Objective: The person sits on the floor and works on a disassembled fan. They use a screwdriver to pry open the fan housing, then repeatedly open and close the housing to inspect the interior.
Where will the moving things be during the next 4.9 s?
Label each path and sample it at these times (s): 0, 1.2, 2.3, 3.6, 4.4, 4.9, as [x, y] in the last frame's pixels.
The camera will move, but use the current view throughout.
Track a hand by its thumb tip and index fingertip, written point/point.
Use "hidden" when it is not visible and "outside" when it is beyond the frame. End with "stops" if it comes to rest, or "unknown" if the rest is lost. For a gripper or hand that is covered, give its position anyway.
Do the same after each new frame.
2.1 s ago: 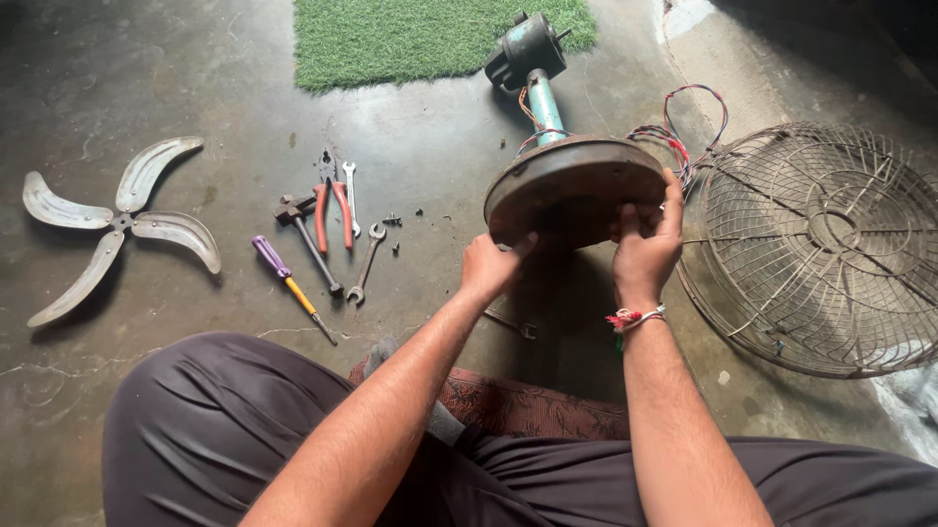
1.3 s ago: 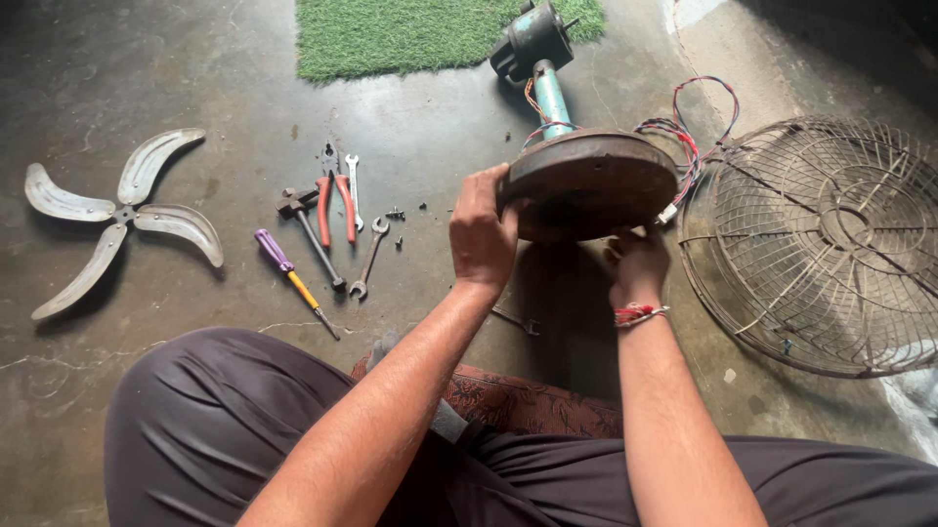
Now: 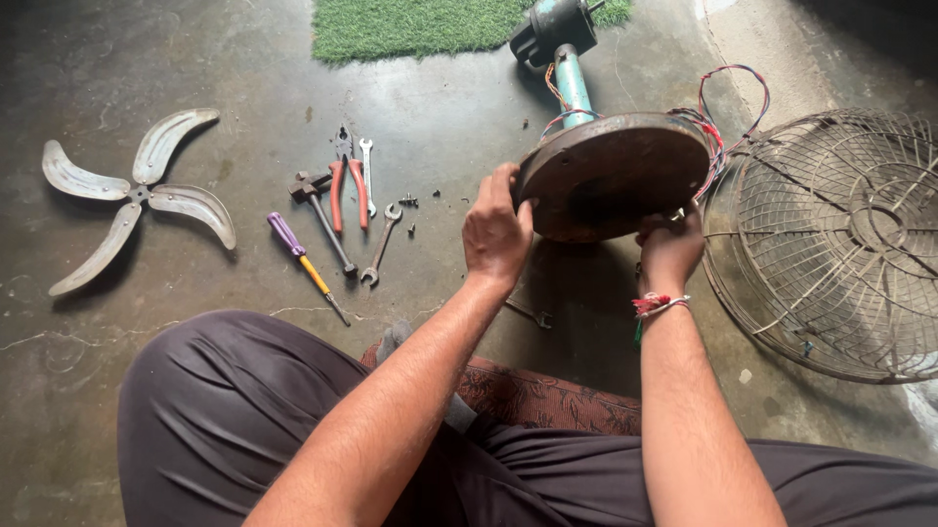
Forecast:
fan body with teal stem, black motor and attached cord: [575, 97] [579, 96] [584, 93] [581, 90] [592, 91] [599, 90]
left hand: [526, 202]/[512, 173] [537, 189]/[528, 179] [533, 180]/[519, 182] [536, 193]/[509, 158] [560, 186]/[530, 226] [558, 193]/[514, 180]
right hand: [658, 227]/[680, 189] [684, 202]/[701, 173] [675, 205]/[683, 182] [660, 228]/[654, 209] [663, 227]/[669, 207] [668, 218]/[673, 201]

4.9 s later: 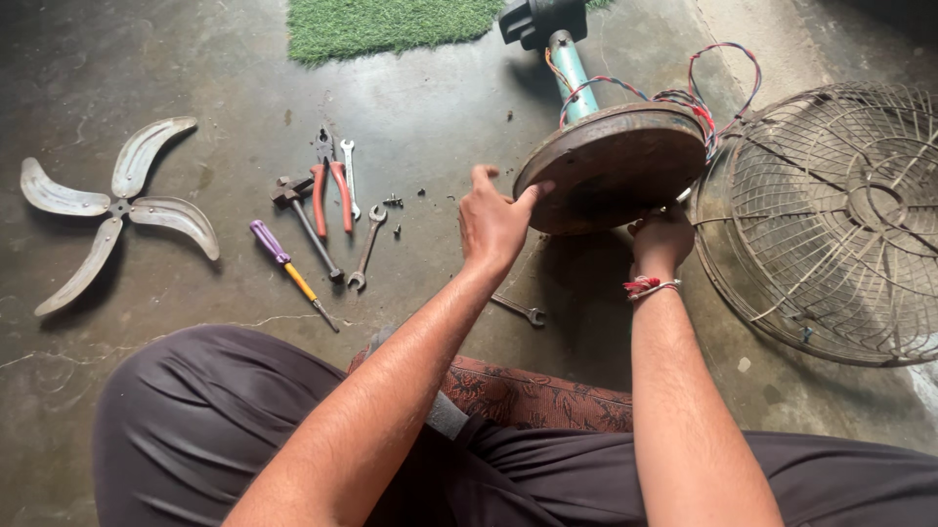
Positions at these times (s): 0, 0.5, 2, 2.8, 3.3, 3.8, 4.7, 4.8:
small dark screw: hidden hidden hidden [578, 191] [547, 236] [521, 272] stops
left hand: [538, 190]/[495, 179] [525, 193]/[507, 167] [540, 185]/[532, 138] [549, 186]/[527, 146] [550, 186]/[528, 148] [555, 189]/[524, 164] [545, 196]/[529, 153] [547, 198]/[535, 155]
right hand: [654, 209]/[659, 192] [663, 211]/[670, 175] [619, 231]/[625, 215] [584, 197]/[584, 188] [515, 272]/[520, 265] [613, 196]/[697, 185] [640, 185]/[709, 169] [641, 186]/[712, 168]

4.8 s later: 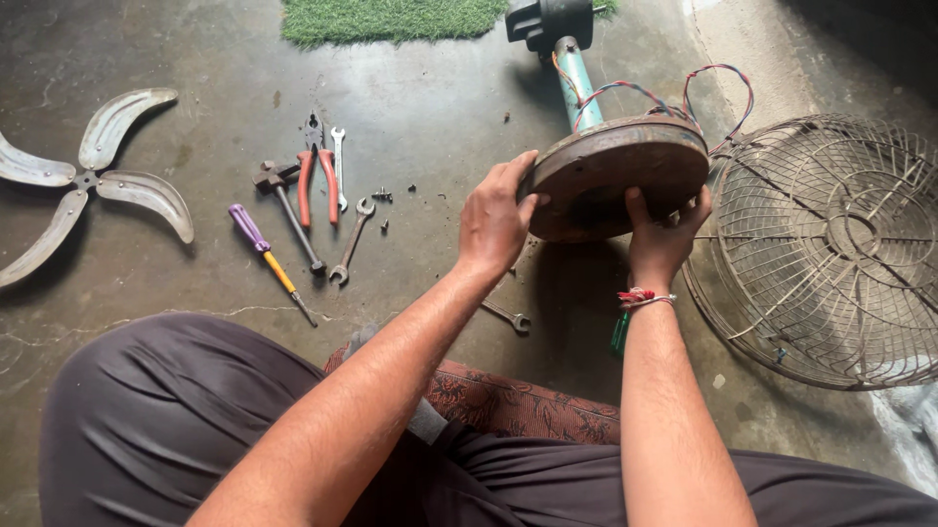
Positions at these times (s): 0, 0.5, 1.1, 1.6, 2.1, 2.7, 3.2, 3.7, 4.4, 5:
fan body with teal stem, black motor and attached cord: [579, 92] [579, 89] [582, 84] [567, 86] [561, 92] [559, 91] [554, 74] [539, 55] [540, 45] [548, 46]
round rusty base cover plate: [616, 187] [614, 188] [618, 185] [590, 187] [587, 190] [585, 188] [574, 171] [571, 153] stops
left hand: [538, 198]/[528, 154] [555, 195]/[536, 153] [557, 189]/[535, 158] [520, 173]/[501, 143] [526, 176]/[504, 145] [519, 176]/[502, 149] [512, 141]/[492, 117] [520, 106]/[489, 85] [511, 104]/[482, 95] [514, 119]/[476, 86]
right hand: [630, 193]/[698, 180] [637, 191]/[699, 182] [639, 191]/[696, 180] [608, 194]/[657, 182] [603, 196]/[660, 188] [600, 194]/[658, 189] [593, 179]/[636, 176] [594, 165]/[635, 168] [637, 160]/[630, 158] [643, 160]/[641, 160]

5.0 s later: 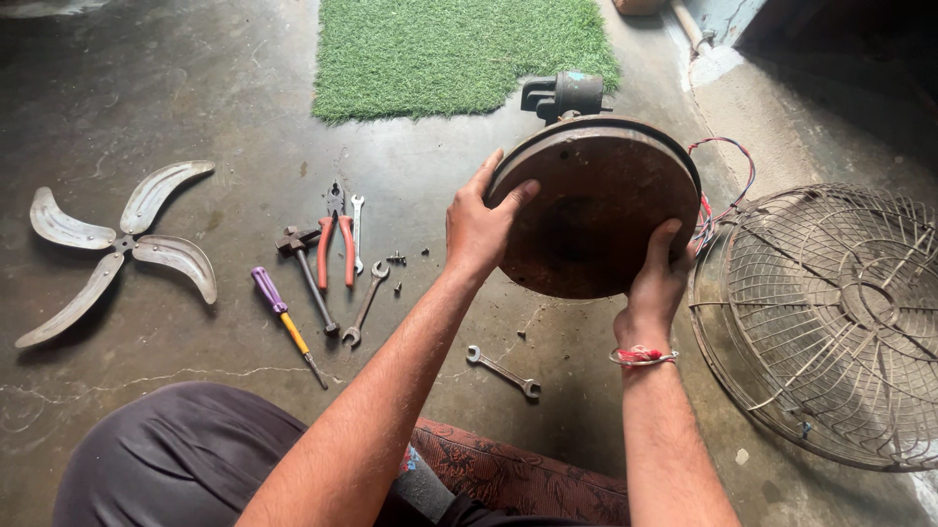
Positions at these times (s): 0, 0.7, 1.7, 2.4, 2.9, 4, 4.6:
fan body with teal stem, black motor and attached cord: [572, 113] [574, 119] [576, 126] [580, 158] stops
round rusty base cover plate: [595, 214] [606, 218] [601, 225] [591, 255] [588, 263] stops
left hand: [538, 185]/[498, 150] [520, 173]/[509, 157] [519, 179]/[523, 157] [519, 213]/[521, 188] [524, 216]/[509, 194] [574, 242]/[525, 177] [557, 237]/[509, 227]
right hand: [673, 225]/[669, 221] [707, 238]/[683, 212] [694, 244]/[663, 213] [677, 273]/[653, 247] [683, 276]/[657, 258] [681, 280]/[649, 263] [685, 275]/[650, 263]

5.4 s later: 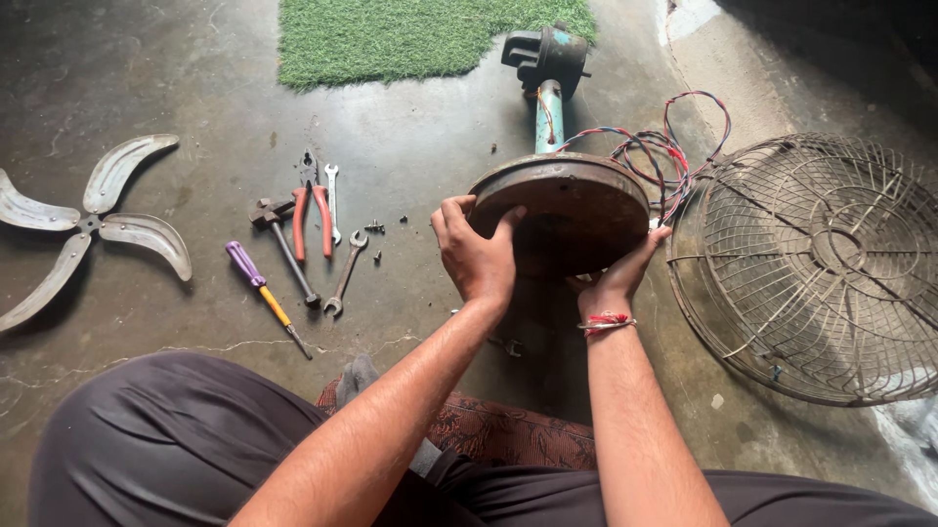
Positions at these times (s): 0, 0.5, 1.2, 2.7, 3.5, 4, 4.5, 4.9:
fan body with teal stem, black motor and attached cord: [550, 126] [552, 121] [560, 118] [559, 102] [560, 113] [558, 121] [553, 123] [549, 128]
round rusty base cover plate: [558, 222] [560, 217] [577, 214] [582, 198] [582, 213] [575, 221] stops
left hand: [518, 207]/[472, 205] [522, 201]/[474, 165] [541, 201]/[493, 170] [534, 178]/[494, 158] [531, 197]/[500, 156] [521, 208]/[507, 151] [558, 196]/[543, 146] [560, 201]/[543, 151]
right hand: [672, 233]/[623, 217] [668, 228]/[627, 217] [682, 211]/[639, 196] [681, 197]/[651, 188] [674, 202]/[647, 190] [660, 216]/[638, 202] [655, 219]/[631, 203] [601, 222]/[634, 222]

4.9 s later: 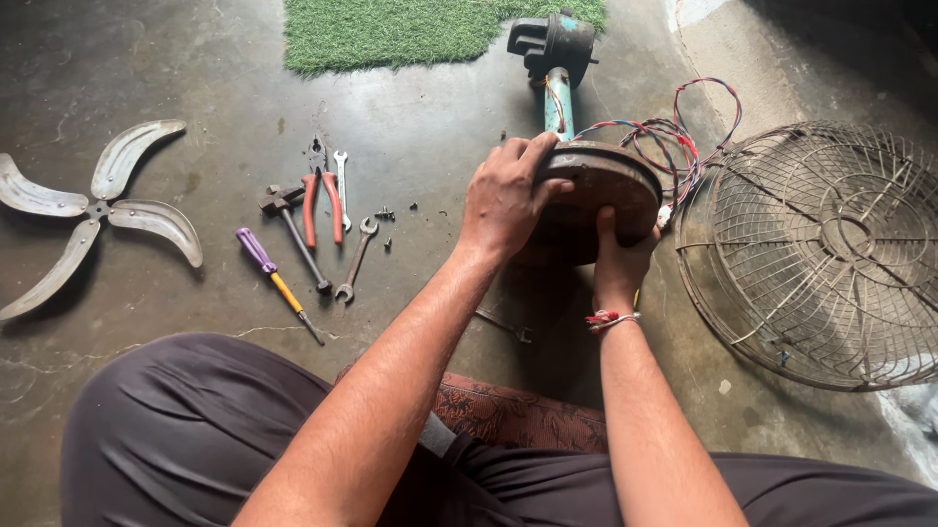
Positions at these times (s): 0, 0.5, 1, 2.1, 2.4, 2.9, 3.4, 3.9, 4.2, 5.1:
left hand: [570, 187]/[553, 136] [550, 206]/[549, 135] [548, 205]/[546, 133] [549, 204]/[548, 134] [550, 203]/[548, 135] [553, 201]/[553, 135] [556, 190]/[556, 134] [555, 189]/[556, 134] [558, 200]/[557, 138] [559, 192]/[558, 137]
right hand: [608, 210]/[641, 210] [613, 209]/[645, 209] [516, 284]/[518, 275] [577, 178]/[587, 175] [580, 174]/[594, 177] [586, 179]/[593, 178] stops

